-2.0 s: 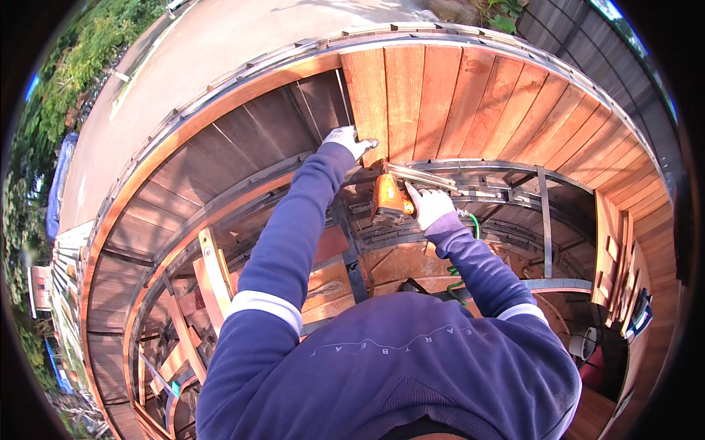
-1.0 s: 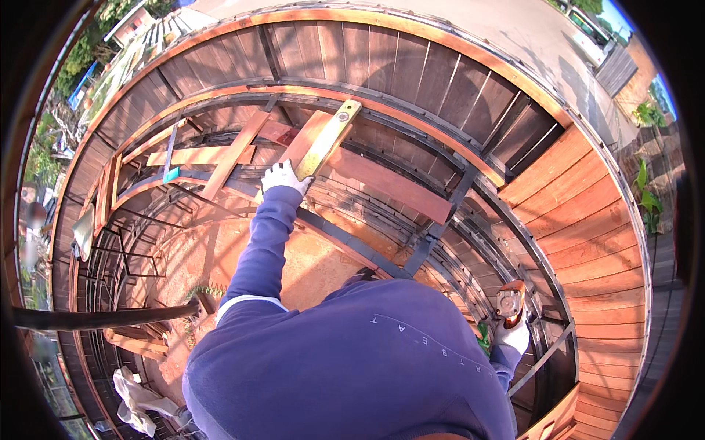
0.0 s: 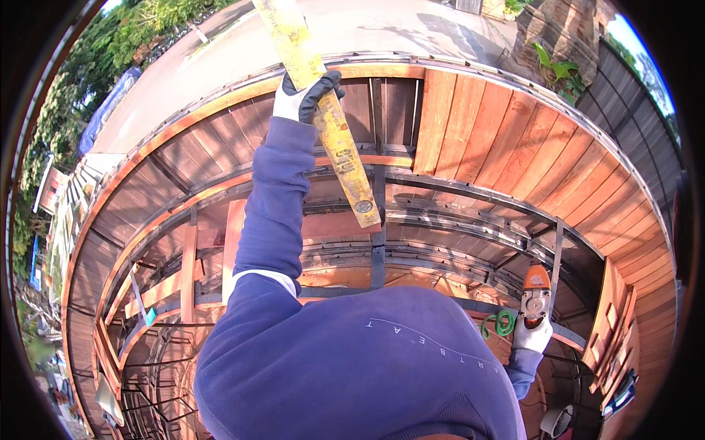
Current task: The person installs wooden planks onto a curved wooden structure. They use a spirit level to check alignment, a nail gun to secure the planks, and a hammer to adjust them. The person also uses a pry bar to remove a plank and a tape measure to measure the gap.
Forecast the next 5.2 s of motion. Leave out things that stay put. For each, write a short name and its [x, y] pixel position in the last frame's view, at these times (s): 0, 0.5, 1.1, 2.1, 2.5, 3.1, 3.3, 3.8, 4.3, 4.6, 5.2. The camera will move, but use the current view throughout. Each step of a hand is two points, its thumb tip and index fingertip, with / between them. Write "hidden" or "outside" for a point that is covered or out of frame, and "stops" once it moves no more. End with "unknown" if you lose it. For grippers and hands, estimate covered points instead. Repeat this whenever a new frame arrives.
orange pneumatic nail gun: [535, 295] [532, 353] [488, 381] [476, 374] [492, 366] [529, 345] [544, 318] [540, 279] [538, 281] [535, 295] [535, 295]
yellow spirit level: [318, 93] [375, 69] [401, 61] [412, 68] [408, 67] [381, 64] [371, 70] [334, 212] [173, 241] [175, 264] [212, 272]
left hand: [330, 80]/[324, 67] [393, 58]/[377, 49] [415, 94]/[393, 75] [425, 122]/[419, 111] [422, 122]/[417, 111] [406, 114]/[386, 92] [396, 116]/[370, 95] [335, 262]/[310, 235] [194, 258]/[175, 254] [192, 287]/[175, 282] [222, 297]/[201, 285]
right hand: [523, 316]/[540, 299] [508, 363]/[520, 363] [471, 388]/[475, 388] [458, 375]/[464, 378] [457, 374]/[462, 377] [509, 359]/[537, 353] [524, 333]/[551, 318] [532, 303]/[549, 286] [533, 289]/[556, 280] [454, 272]/[471, 253] [426, 278]/[436, 265]

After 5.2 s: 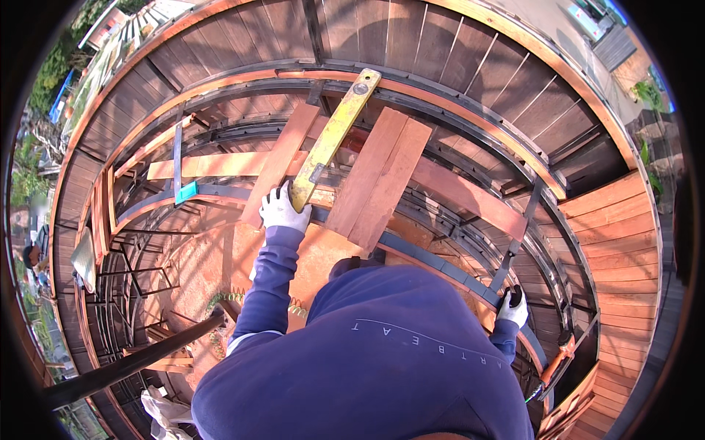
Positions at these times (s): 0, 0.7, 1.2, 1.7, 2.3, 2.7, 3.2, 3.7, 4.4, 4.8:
short reddish wooden plank: [366, 173] [369, 166] [397, 132] [483, 133] [526, 169] [523, 182] [490, 175] [559, 153] [587, 168] [582, 164]
left hand: [308, 208]/[286, 182] [355, 175]/[345, 151] [380, 137]/[383, 127] [465, 144]/[461, 134] [505, 139]/[528, 164] [502, 139]/[538, 183] [466, 146]/[509, 179] [540, 159]/[537, 142] [571, 170]/[575, 157] [554, 185]/[558, 176]
right hand: [508, 292]/[519, 286] [507, 293]/[518, 287] [508, 292]/[518, 287] [503, 291]/[518, 285] [503, 293]/[517, 287] [504, 290]/[516, 287] [506, 289]/[510, 290] [498, 290]/[506, 290] [507, 314]/[518, 308] [507, 314]/[518, 309]

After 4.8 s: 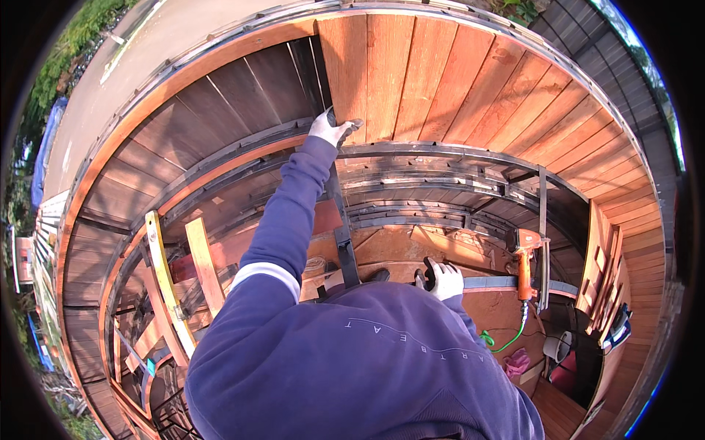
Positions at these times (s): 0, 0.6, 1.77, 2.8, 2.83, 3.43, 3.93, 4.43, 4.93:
yellow spirit level: [167, 295] [167, 295] [174, 315] [232, 69] [237, 60] [293, 45] [303, 40] [304, 39] [306, 29]
left hand: [351, 123]/[349, 110] [333, 120]/[320, 103] [191, 321]/[171, 323] [263, 79]/[234, 68] [272, 73]/[243, 63] [324, 65]/[294, 56] [335, 73]/[316, 58] [335, 79]/[311, 65] [339, 89]/[307, 74]
right hand: [419, 275]/[428, 259] [414, 270]/[425, 253] [436, 246]/[443, 238] [432, 118]/[440, 84] [427, 107]/[434, 70] [369, 49]/outside [367, 48]/[355, 4] [368, 49]/[355, 3] [370, 53]/[356, 6]

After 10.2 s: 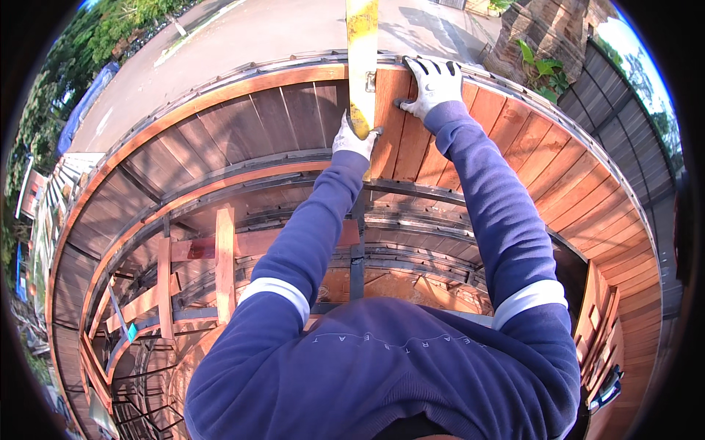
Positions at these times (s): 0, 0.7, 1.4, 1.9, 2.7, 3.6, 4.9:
orange pneumatic nail gun: hidden hidden hidden hidden [521, 305] [521, 305] [567, 235]
yellow spirit level: [362, 79] [262, 101] [201, 303] [197, 279] hidden [198, 235] [198, 235]
short reddish wooden plank: [389, 124] [396, 121] [399, 123] [398, 123] [378, 119] [363, 114] [392, 122]
left hand: [377, 131]/[348, 110] [304, 162]/[263, 138] [221, 333]/[197, 328] [202, 320]/[182, 311] [382, 127]/[337, 99] [369, 125]/[327, 100] [393, 138]/[347, 107]
right hand: [403, 100]/[408, 57] [409, 97]/[418, 48] [420, 88]/[425, 46] [417, 98]/[423, 52] [393, 101]/[406, 51] [414, 222]/[445, 182] [529, 249]/[527, 248]

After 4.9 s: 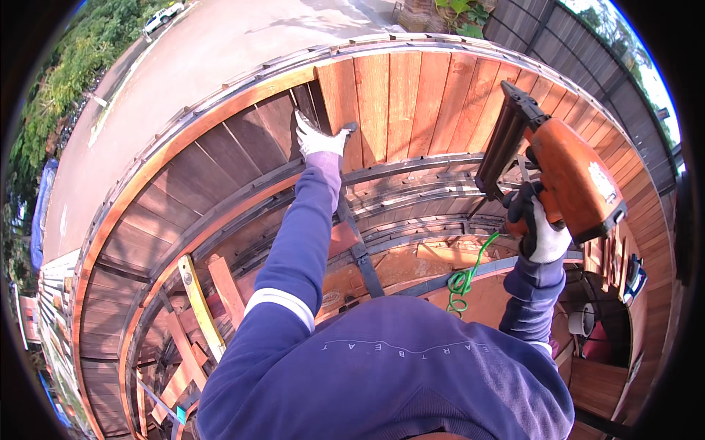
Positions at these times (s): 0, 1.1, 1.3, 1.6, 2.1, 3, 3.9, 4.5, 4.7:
orange pneumatic nail gun: [556, 170] [366, 114] [369, 111] [407, 166] [372, 199] [369, 201] [368, 205] [530, 224] [528, 231]
short reddish wooden plank: [344, 114] [349, 118] [349, 117] [346, 113] [338, 115] [338, 115] [337, 115] [311, 112] [311, 112]
left hand: [350, 130]/[293, 116] [355, 133]/[298, 115] [354, 133]/[299, 115] [354, 130]/[296, 112] [343, 137]/[290, 115] [340, 142]/[288, 115] [339, 141]/[292, 112] [323, 130]/[279, 105] [313, 125]/[270, 104]
right hand: [526, 194]/[522, 193] [370, 150]/[373, 117] [375, 148]/[377, 116] [408, 193]/[407, 164] [386, 211]/[382, 186] [380, 218]/[380, 190] [386, 214]/[383, 190] [526, 236]/[536, 232] [525, 233]/[532, 228]

